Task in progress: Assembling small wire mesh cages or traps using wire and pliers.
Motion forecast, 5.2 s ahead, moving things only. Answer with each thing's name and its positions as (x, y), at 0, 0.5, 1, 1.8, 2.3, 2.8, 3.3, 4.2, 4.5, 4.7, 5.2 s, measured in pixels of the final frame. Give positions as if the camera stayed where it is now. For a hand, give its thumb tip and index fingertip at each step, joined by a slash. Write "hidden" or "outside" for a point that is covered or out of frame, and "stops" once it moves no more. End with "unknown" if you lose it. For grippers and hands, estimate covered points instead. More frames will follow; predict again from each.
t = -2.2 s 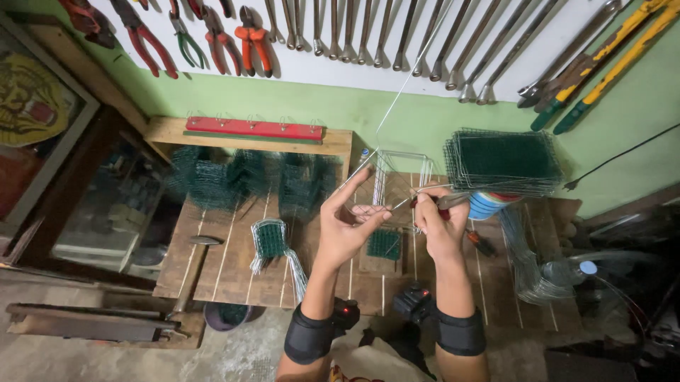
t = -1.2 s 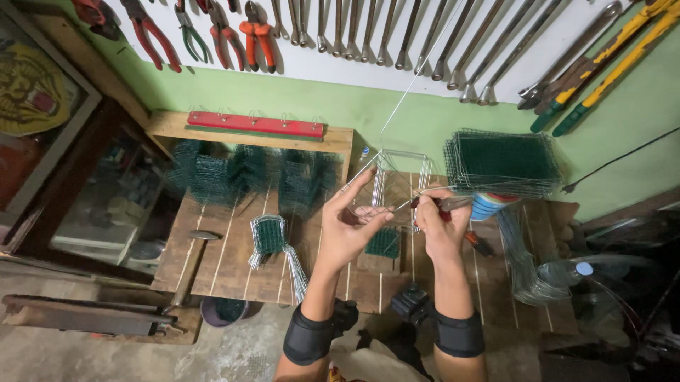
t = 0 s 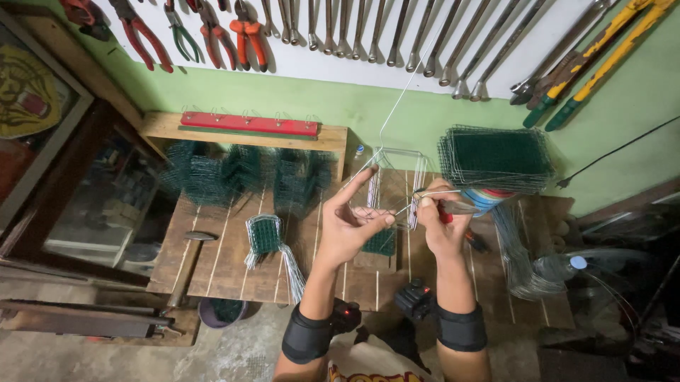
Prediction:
red-handled pliers: (447, 209) (446, 202) (449, 198) (448, 203) (447, 202) (418, 211) (411, 212) (410, 214) (407, 217) (403, 218) (399, 216)
right hand: (426, 200)/(430, 197) (423, 196)/(421, 193) (420, 194)/(419, 189) (422, 196)/(422, 196) (423, 198)/(424, 194) (427, 211)/(409, 203) (433, 213)/(397, 199) (434, 215)/(407, 216) (435, 210)/(404, 218) (434, 211)/(403, 220) (429, 213)/(399, 219)

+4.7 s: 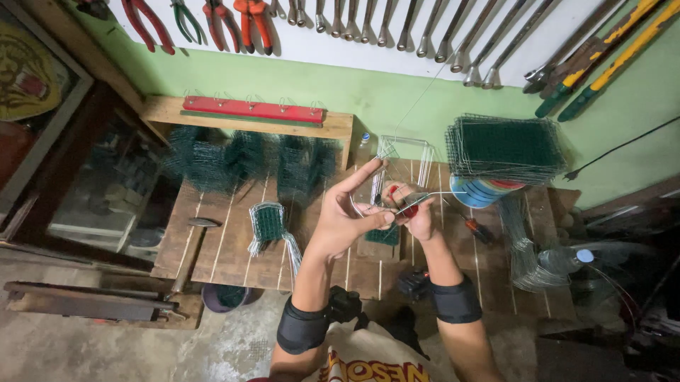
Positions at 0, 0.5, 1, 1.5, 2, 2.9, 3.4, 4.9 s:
red-handled pliers: (406, 205) (401, 203) (394, 199) (401, 197) (421, 186) (448, 174) (450, 178) (463, 192)
wire mesh panel with bent wire frame: (389, 180) (388, 180) (386, 176) (383, 169) (380, 171) (398, 151) (408, 158) (424, 154)
left hand: (389, 216)/(380, 161) (386, 217)/(378, 162) (383, 213)/(371, 158) (381, 208)/(364, 155) (371, 202)/(345, 151) (383, 173)/(377, 156) (386, 178)/(386, 168) (410, 179)/(407, 166)
right hand: (437, 199)/(405, 207) (433, 200)/(401, 206) (427, 191)/(392, 197) (416, 207)/(394, 175) (405, 175)/(404, 180) (433, 160)/(431, 152) (437, 163)/(442, 141) (441, 187)/(456, 154)

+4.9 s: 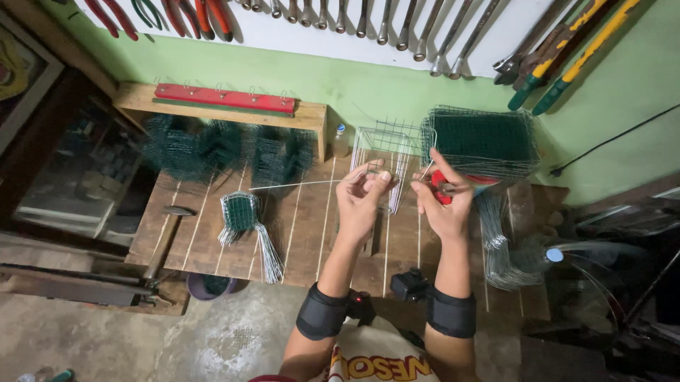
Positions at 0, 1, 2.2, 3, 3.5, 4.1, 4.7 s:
red-handled pliers: (438, 189) (438, 199) (439, 187) (441, 186) (439, 180) (443, 162) (415, 185)
wire mesh panel with bent wire frame: (399, 151) (393, 148) (392, 141) (399, 146) (398, 143) (389, 145) (378, 142)
left hand: (385, 176)/(383, 162) (381, 176)/(378, 161) (380, 173)/(375, 158) (384, 176)/(379, 160) (384, 174)/(380, 160) (383, 174)/(366, 147) (374, 180)/(368, 163)
right hand: (416, 184)/(431, 151) (412, 184)/(416, 172) (424, 172)/(417, 169) (414, 181)/(411, 179) (416, 178)/(416, 169) (422, 152)/(419, 146) (391, 177)/(395, 167)

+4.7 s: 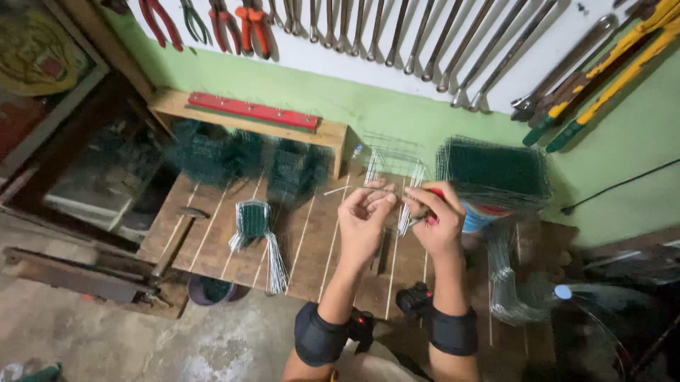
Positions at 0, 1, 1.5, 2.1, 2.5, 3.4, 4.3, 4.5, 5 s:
red-handled pliers: (429, 207) (435, 214) (439, 216) (428, 221) (452, 222) (430, 202) (428, 176) (417, 186) (402, 202)
wire mesh panel with bent wire frame: (397, 163) (405, 167) (411, 172) (405, 173) (411, 172) (397, 174) (380, 205) (370, 194) (358, 162)
left hand: (389, 199)/(385, 183) (398, 199)/(398, 198) (407, 205)/(404, 197) (402, 204)/(398, 199) (406, 207)/(403, 202) (398, 202)/(394, 197) (353, 215)/(354, 213) (331, 190)/(336, 187) (360, 197)/(341, 173)
right hand: (407, 197)/(411, 188) (412, 203)/(419, 197) (418, 209)/(423, 201) (407, 210)/(416, 204) (415, 211)/(439, 202) (410, 198)/(412, 199) (413, 169)/(410, 176) (400, 181)/(396, 188) (397, 185)/(391, 198)

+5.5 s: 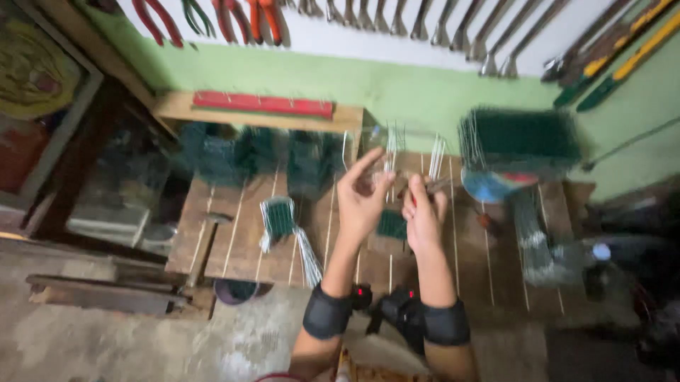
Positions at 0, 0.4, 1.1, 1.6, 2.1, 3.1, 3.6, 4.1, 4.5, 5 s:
left hand: (391, 176)/(381, 150) (393, 180)/(378, 147) (392, 175)/(388, 157) (391, 178)/(385, 159) (391, 179)/(383, 162) (390, 181)/(386, 165) (388, 182)/(385, 166) (390, 184)/(385, 167) (392, 184)/(386, 168) (397, 184)/(394, 172)
right hand: (417, 179)/(416, 187) (417, 180)/(407, 183) (412, 177)/(402, 181) (412, 179)/(404, 185) (400, 185)/(398, 176) (407, 185)/(395, 181) (401, 188)/(398, 180) (399, 185)/(400, 179) (399, 185)/(399, 179) (406, 182)/(404, 182)

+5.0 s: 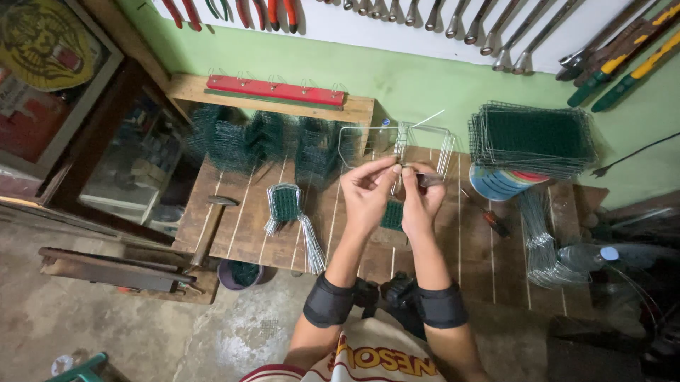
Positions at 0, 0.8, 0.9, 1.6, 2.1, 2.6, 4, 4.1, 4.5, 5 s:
red-handled pliers: (425, 180) (419, 176) (420, 177) (391, 194) (418, 168) (423, 163) (421, 159) (420, 160) (411, 172) (408, 171)
wire mesh panel with bent wire frame: (372, 147) (364, 146) (365, 149) (344, 143) (359, 142) (371, 145) (370, 140) (369, 141) stops
left hand: (396, 170)/(393, 158) (387, 170)/(384, 159) (389, 172)/(388, 161) (374, 160)/(371, 150) (381, 172)/(377, 156) (393, 176)/(390, 161) (396, 172)/(391, 153) (398, 173)/(392, 154) (392, 169)/(387, 154) (390, 162)/(386, 151)
right hand: (406, 169)/(404, 169) (398, 167)/(397, 166) (401, 168)/(401, 169) (391, 185)/(379, 190) (397, 173)/(408, 159) (407, 175)/(416, 151) (403, 168)/(417, 152) (405, 169)/(418, 154) (402, 165)/(412, 166) (401, 165)/(406, 176)

